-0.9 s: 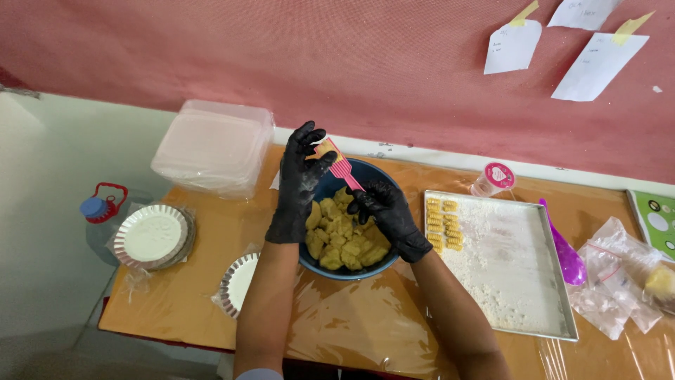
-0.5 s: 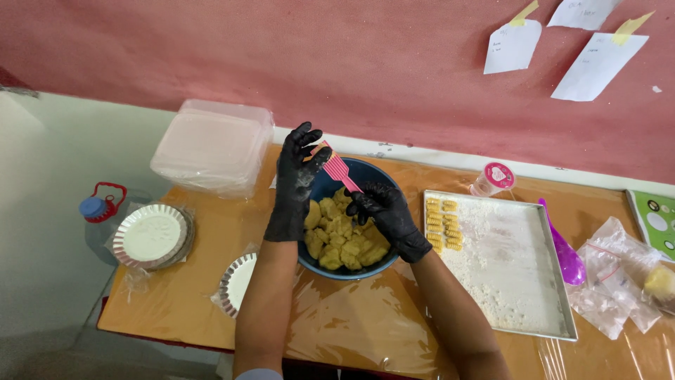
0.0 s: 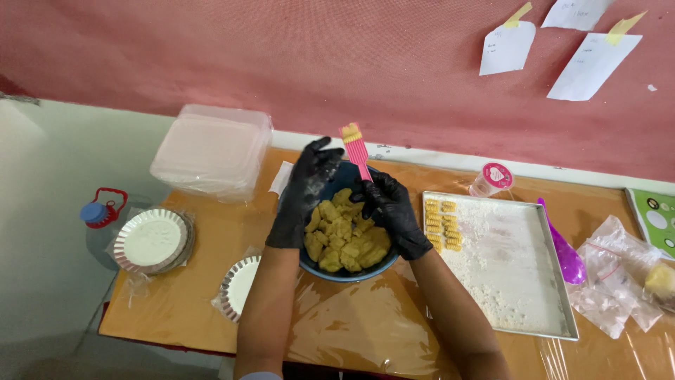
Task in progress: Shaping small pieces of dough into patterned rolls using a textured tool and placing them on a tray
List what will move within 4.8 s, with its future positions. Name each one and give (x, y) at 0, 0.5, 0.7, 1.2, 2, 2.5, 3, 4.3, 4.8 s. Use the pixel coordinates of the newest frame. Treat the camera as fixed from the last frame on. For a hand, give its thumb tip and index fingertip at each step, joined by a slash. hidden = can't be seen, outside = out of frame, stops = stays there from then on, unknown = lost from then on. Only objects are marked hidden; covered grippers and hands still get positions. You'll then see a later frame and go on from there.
pink ridged plastic paddle: (358, 152) (352, 158) (361, 176) (367, 193) (366, 191) (366, 184) (365, 182) (357, 168) (352, 157)
small ridged dough roll: (350, 132) (362, 142) (378, 172) (387, 194) (390, 188) (413, 178) (453, 234) hidden hidden
left hand: (342, 157)/(331, 139) (350, 169)/(346, 155) (353, 180)/(354, 168) (360, 197)/(361, 185) (357, 194)/(357, 184) (352, 189)/(353, 178) (352, 186)/(353, 176) (346, 175)/(345, 162) (342, 167)/(338, 154)
right hand: (362, 181)/(359, 179) (349, 200)/(352, 181) (389, 186)/(403, 155) (367, 201)/(371, 170) (384, 194)/(387, 174) (413, 179)/(415, 163) (452, 239)/(455, 225) (427, 241)/(423, 235) (347, 226)/(346, 214)

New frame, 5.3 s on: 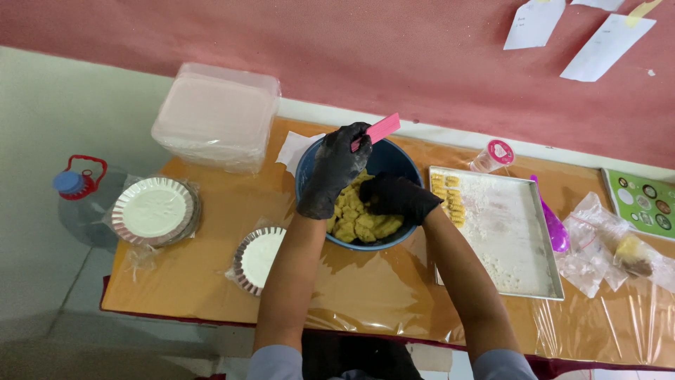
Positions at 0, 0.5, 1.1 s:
pink ridged plastic paddle: (379, 130) (374, 112) (400, 133)
small yellow dough lump: hidden (403, 159) (418, 151)
left hand: (368, 137)/(367, 127) (374, 130)/(368, 112) (416, 156)/(409, 139)
right hand: (359, 210)/(359, 189) (401, 165)/(405, 145) (414, 161)/(422, 138)

